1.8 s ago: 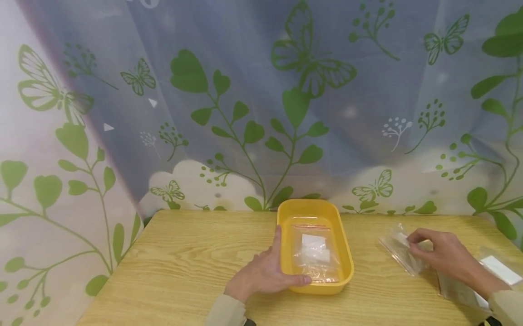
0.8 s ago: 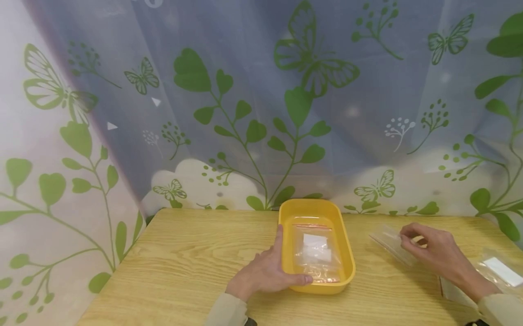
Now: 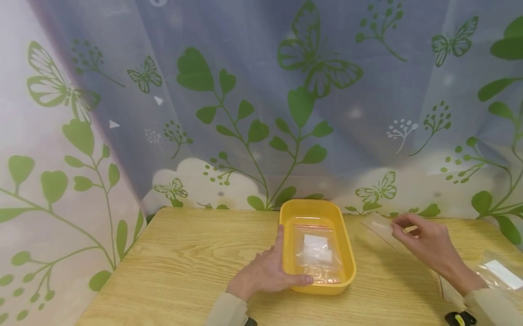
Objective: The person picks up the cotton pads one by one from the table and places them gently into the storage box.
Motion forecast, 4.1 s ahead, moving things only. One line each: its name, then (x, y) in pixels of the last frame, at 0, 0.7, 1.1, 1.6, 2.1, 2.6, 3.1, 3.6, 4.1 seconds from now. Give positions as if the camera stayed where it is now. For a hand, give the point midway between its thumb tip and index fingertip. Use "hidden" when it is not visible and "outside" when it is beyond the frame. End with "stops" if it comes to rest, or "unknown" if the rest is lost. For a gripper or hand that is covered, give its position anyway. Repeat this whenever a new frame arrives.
cotton pad in clear zip bag: (382, 229) (363, 219) (348, 215) (331, 209) (316, 209) (312, 225) (311, 232) stops
right hand: (386, 223) (372, 212) (359, 208) (341, 202) (324, 205) (320, 220) (320, 224) stops

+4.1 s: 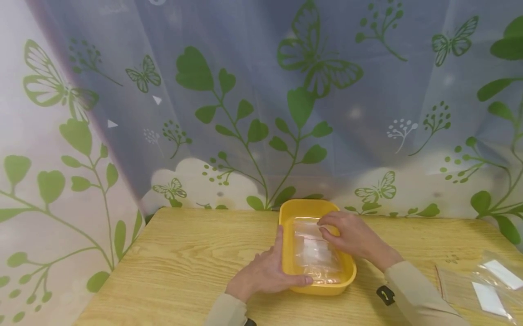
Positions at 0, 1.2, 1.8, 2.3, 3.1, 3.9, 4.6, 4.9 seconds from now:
right hand: (316, 225) (323, 230) (348, 236) (367, 241) (396, 244) (431, 249) (453, 263) (459, 271)

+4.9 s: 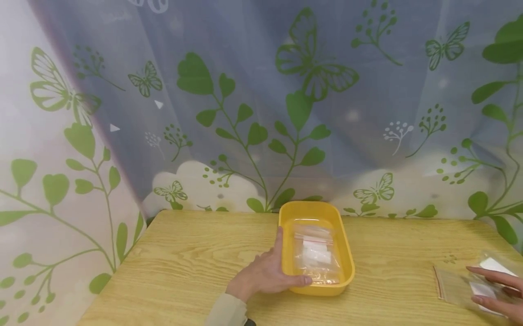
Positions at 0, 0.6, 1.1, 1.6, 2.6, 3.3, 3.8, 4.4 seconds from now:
cotton pad in clear zip bag: (471, 291) (471, 291) (471, 288) (471, 288) (456, 279) (425, 262) (395, 247) (367, 236)
right hand: (457, 271) (456, 282) (454, 282) (454, 281) (440, 269) (412, 252) (385, 238) (360, 227)

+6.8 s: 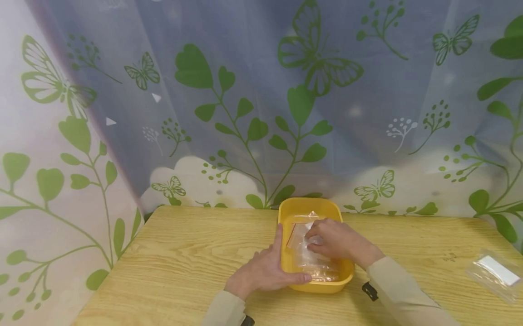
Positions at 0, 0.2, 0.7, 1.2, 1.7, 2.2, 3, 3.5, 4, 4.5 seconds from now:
right hand: (305, 240) (305, 238) (306, 233) (316, 225) (331, 222) (353, 228) (390, 238) (414, 242) (438, 242) (462, 245)

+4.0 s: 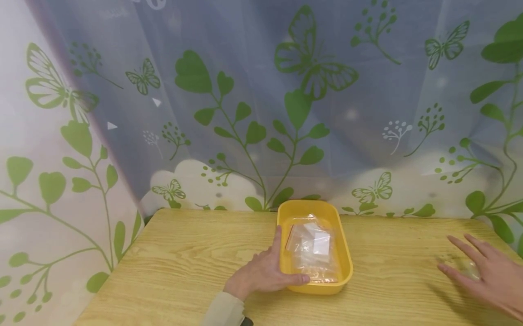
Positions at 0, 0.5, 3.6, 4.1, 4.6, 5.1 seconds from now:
cotton pad in clear zip bag: (474, 270) (474, 270) (480, 270) (468, 266) (447, 262) (423, 255)
right hand: (435, 243) (459, 246) (467, 260) (458, 256) (442, 251) (422, 247)

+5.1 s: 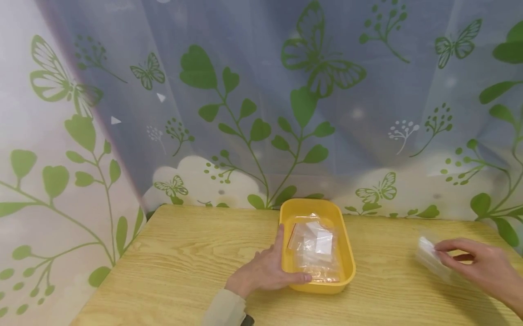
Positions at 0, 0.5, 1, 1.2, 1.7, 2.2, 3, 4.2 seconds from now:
cotton pad in clear zip bag: (434, 258) (413, 250) (392, 241) (384, 240) (362, 238) (342, 234) (320, 237) (312, 245)
right hand: (426, 249) (408, 241) (388, 235) (382, 235) (361, 232) (343, 229) (322, 235) (310, 246)

